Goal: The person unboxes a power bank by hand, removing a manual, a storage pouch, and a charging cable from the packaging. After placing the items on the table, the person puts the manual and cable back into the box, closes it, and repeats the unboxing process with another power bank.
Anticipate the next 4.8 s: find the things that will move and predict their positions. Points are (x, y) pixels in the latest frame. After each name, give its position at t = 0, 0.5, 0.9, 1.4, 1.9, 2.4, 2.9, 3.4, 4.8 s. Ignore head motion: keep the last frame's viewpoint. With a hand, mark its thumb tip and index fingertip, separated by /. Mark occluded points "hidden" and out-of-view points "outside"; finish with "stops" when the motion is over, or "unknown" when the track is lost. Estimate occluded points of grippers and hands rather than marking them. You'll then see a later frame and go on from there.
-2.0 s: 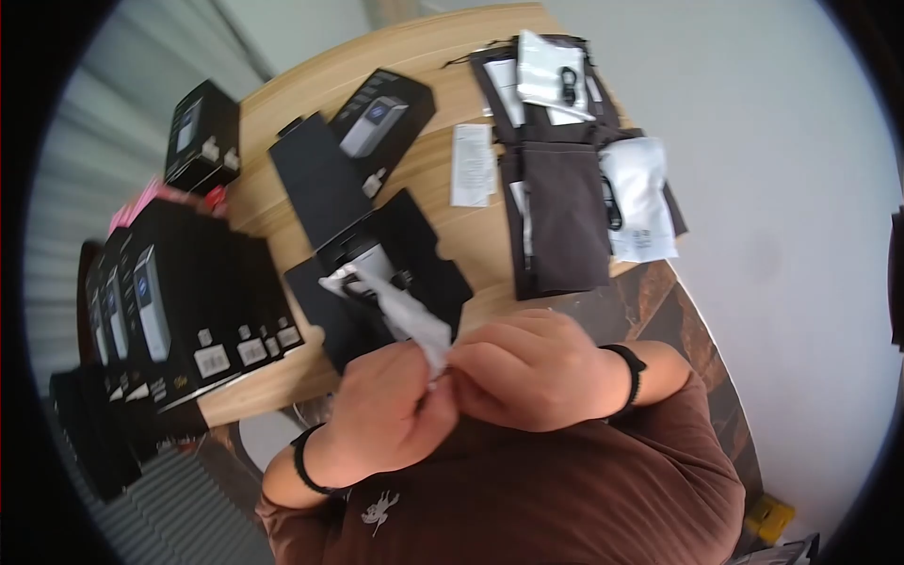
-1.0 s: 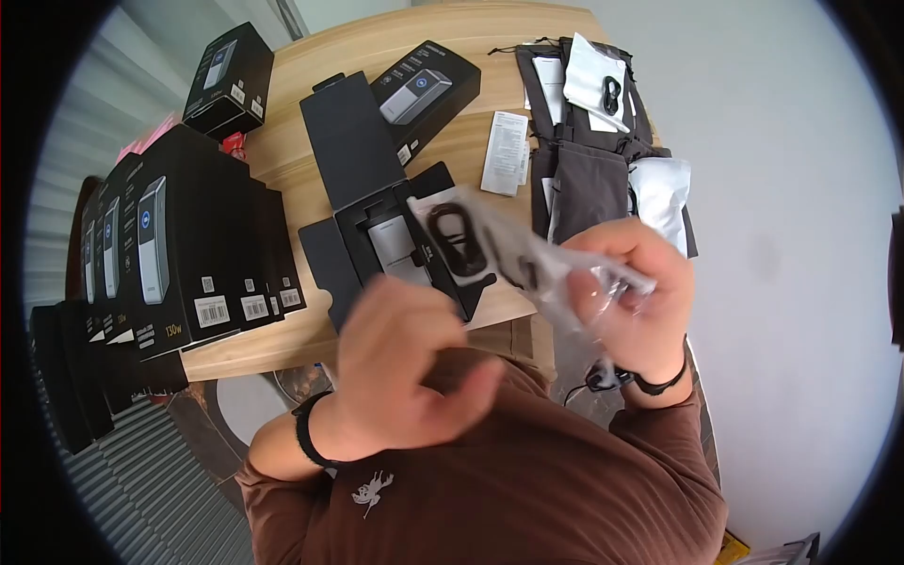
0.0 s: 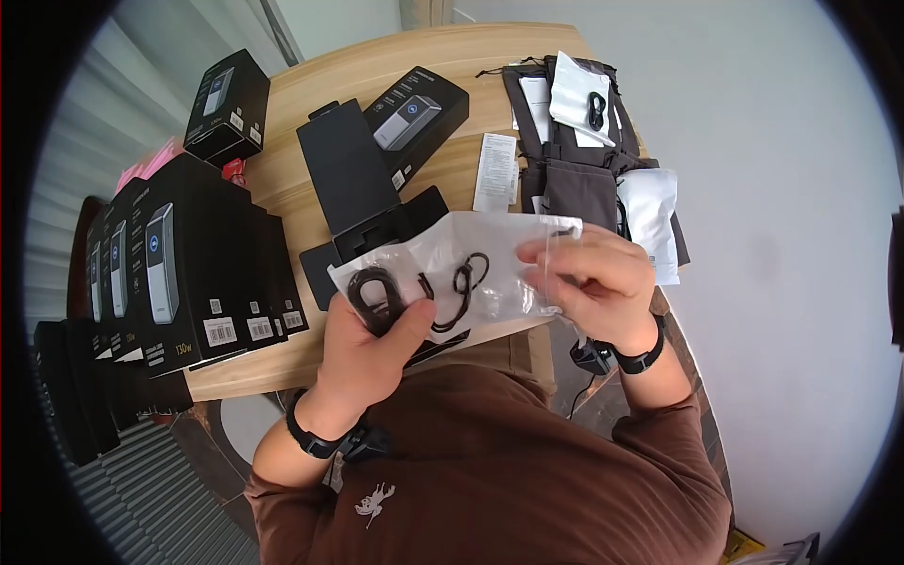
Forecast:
translucent white plastic bag: (463, 275) (459, 287) (464, 280) (466, 291) (455, 265) (399, 306) (432, 278) (458, 303) (456, 305)
coiled black charging cable: (374, 298) (385, 305) (391, 291) (402, 292) (372, 286) (346, 286) (365, 296) (378, 340) (393, 327)
thin black lanyard cord: (460, 292) (463, 302) (475, 299) (477, 304) (477, 275) (582, 235) stops
left hand: (427, 300)/(425, 297) (431, 307)/(434, 298) (436, 296)/(447, 282) (443, 301)/(455, 291) (409, 290)/(413, 262) (379, 288)/(378, 255) (406, 293)/(399, 270) (416, 326)/(405, 310) (379, 355)/(361, 314)
right hand: (535, 281)/(532, 256) (522, 321)/(488, 291) (540, 306)/(504, 277) (503, 316)/(480, 275) (548, 255)/(544, 248) (613, 216)/(610, 205) (518, 341)/(509, 325) (538, 345)/(527, 318) (536, 336)/(494, 283)

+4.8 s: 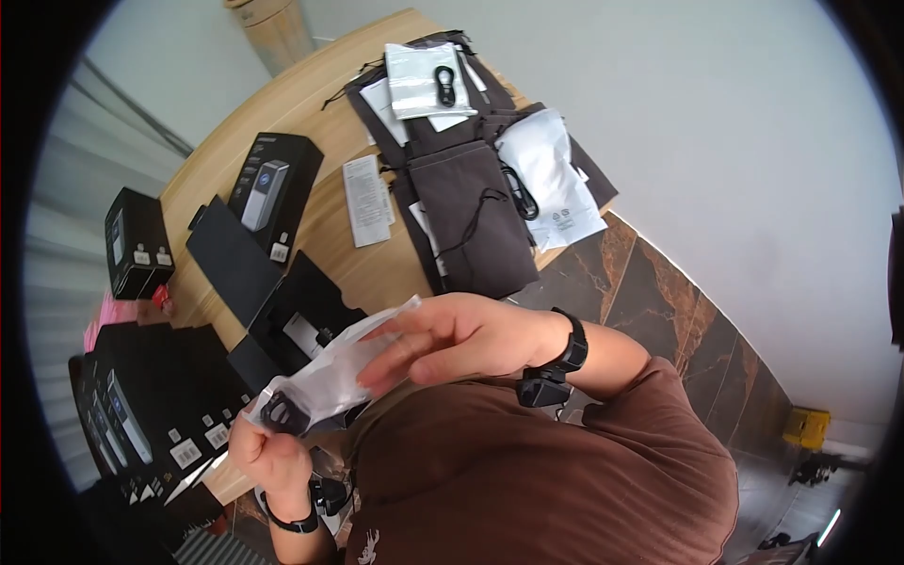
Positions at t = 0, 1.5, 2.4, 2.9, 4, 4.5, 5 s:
translucent white plastic bag: (333, 370) (294, 394) (275, 394) (242, 396) (298, 399) (307, 401) (320, 394)
coiled black charging cable: (284, 412) (265, 407) (256, 404) (237, 395) (285, 408) (298, 406) (310, 406)
left hand: (284, 440)/(277, 399) (238, 398)/(240, 399) (249, 421)/(241, 419) (213, 429)/(216, 445) (263, 398)/(266, 379) (292, 405)/(286, 388) (306, 392)/(296, 383)
right hand: (414, 375)/(356, 338) (410, 412)/(333, 330) (384, 386)/(310, 336) (396, 405)/(299, 351) (427, 424)/(325, 361) (441, 411)/(335, 374) (436, 414)/(346, 388)

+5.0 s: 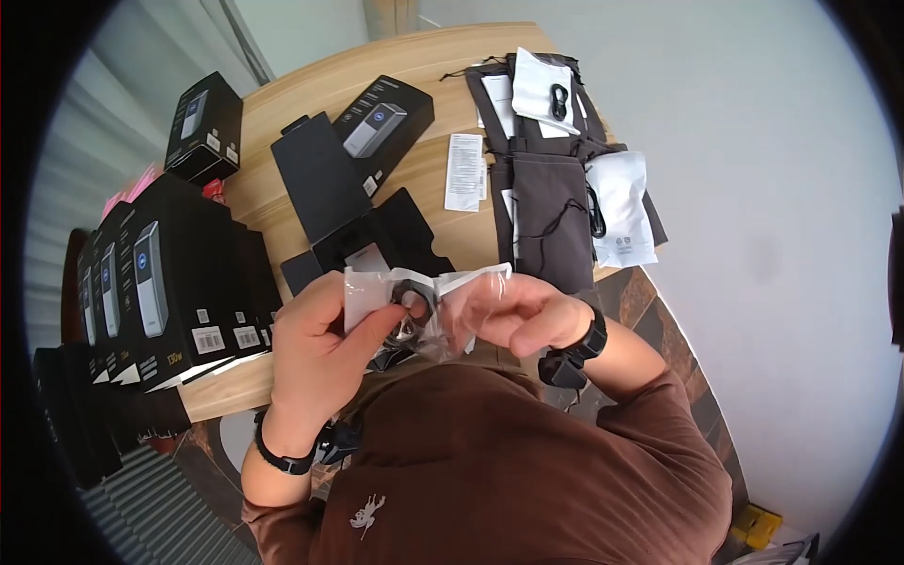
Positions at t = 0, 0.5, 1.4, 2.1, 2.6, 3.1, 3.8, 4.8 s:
translucent white plastic bag: (427, 308) (427, 312) (341, 225) (505, 214) (556, 207) (552, 200) stops
coiled black charging cable: (404, 319) (407, 324) (539, 221) (534, 255) (565, 218) stops
black inner box with robot drawing: (364, 247) (364, 247) (364, 247) (364, 247) (364, 247) (355, 288) stops
folded white manual leaflets: (366, 258) (366, 258) (366, 258) (366, 258) (366, 258) (366, 258) (364, 308) (349, 318)
left hand: (396, 308)/(390, 296) (389, 294)/(383, 289) (267, 277)/(270, 235) (432, 342)/(378, 277) (354, 370)/(348, 362) (386, 369)/(375, 348) (368, 371)/(369, 361) (372, 372)/(323, 331)
right hand: (530, 353)/(443, 314) (552, 342)/(449, 315) (581, 222)/(598, 213) (545, 226)/(538, 193) (576, 199)/(599, 173) (440, 296)/(420, 274) (379, 290)/(360, 273) (388, 305)/(353, 298)

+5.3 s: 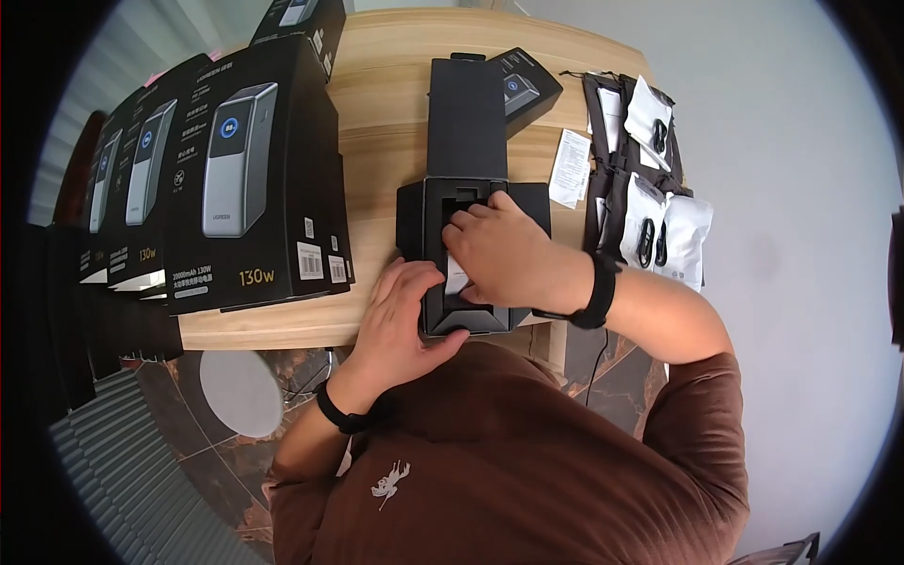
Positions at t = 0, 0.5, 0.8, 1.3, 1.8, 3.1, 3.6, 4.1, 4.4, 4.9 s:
folded white manual leaflets: (456, 275) (469, 277) (492, 306) (554, 314) (660, 239) (646, 222) stops
left hand: (456, 332)/(440, 276) (459, 334)/(436, 269) (471, 337)/(459, 308) (500, 335)/(519, 315) (484, 304)/(497, 269) (465, 335)/(469, 290) (472, 334)/(480, 312) (456, 342)/(466, 302) (441, 332)/(425, 292) (445, 332)/(450, 304)
right hand: (473, 288)/(467, 249) (490, 279)/(469, 263) (493, 321)/(479, 284) (589, 326)/(589, 310) (674, 234)/(666, 211) (515, 301)/(504, 289) (517, 142)/(529, 119) (511, 304)/(511, 268) (495, 334)/(498, 320) (497, 331)/(493, 320)

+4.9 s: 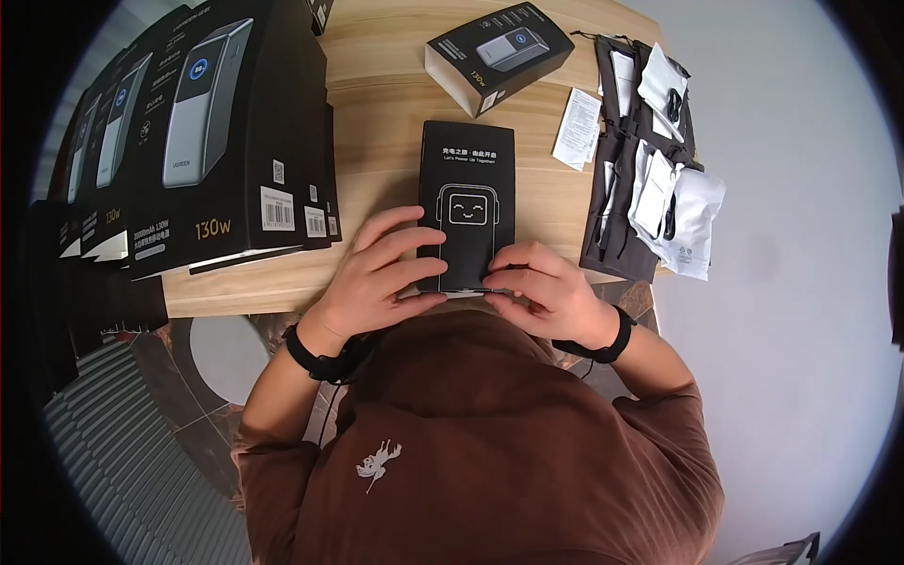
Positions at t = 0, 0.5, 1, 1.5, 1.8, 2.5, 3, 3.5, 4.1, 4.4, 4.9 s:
black inner box with robot drawing: (468, 208) (466, 204) (469, 200) (467, 202) (464, 201) (472, 199) (473, 207) (491, 218) (196, 360) hidden hidden
left hand: (437, 296)/(442, 265) (435, 293)/(440, 275) (450, 295)/(450, 288) (450, 305)/(452, 296) (447, 304)/(449, 297) (450, 287)/(464, 281) (442, 298)/(462, 293) (433, 316)/(448, 310) (235, 547)/(172, 531) unknown
right hand: (494, 297)/(490, 285) (495, 303)/(492, 289) (492, 301)/(491, 288) (488, 304)/(483, 297) (482, 299)/(476, 289) (489, 301)/(480, 271) (509, 199)/(530, 138) (529, 213)/(544, 149) outside/(349, 77) (310, 482)/(208, 424) (326, 382)/(301, 382)

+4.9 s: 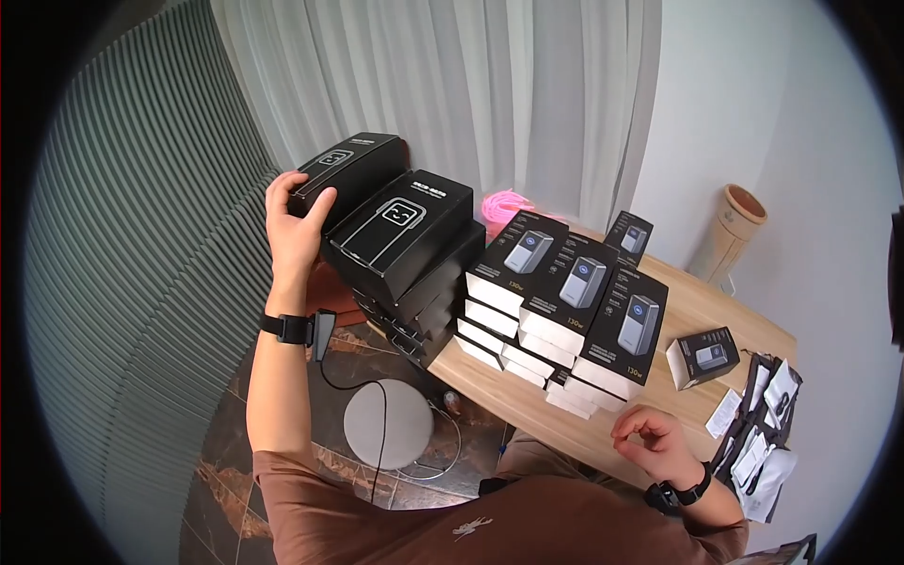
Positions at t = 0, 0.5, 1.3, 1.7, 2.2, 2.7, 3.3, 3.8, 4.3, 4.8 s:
black 130W power bank package: (629, 236) (629, 236) (629, 236) (629, 236) (629, 236) (629, 236) (626, 241) (627, 244) (687, 258) (686, 452)
left hand: (328, 192)/(306, 179) (307, 190)/(289, 167) (281, 198)/(280, 169) (282, 200)/(283, 174) (292, 234)/(280, 213) (537, 441)/(536, 444) (540, 423)/(546, 427) (539, 425)/(546, 423) (541, 427)/(546, 425) (550, 447)/(554, 443)
right hand: (618, 449)/(621, 438) (644, 437)/(652, 425) (647, 437)/(653, 429) (653, 433)/(659, 427) (712, 381)/(714, 376) (723, 345)/(742, 331) (644, 235)/(664, 246) (640, 231)/(644, 238) (708, 244)/(709, 244) (711, 438)/(714, 409)

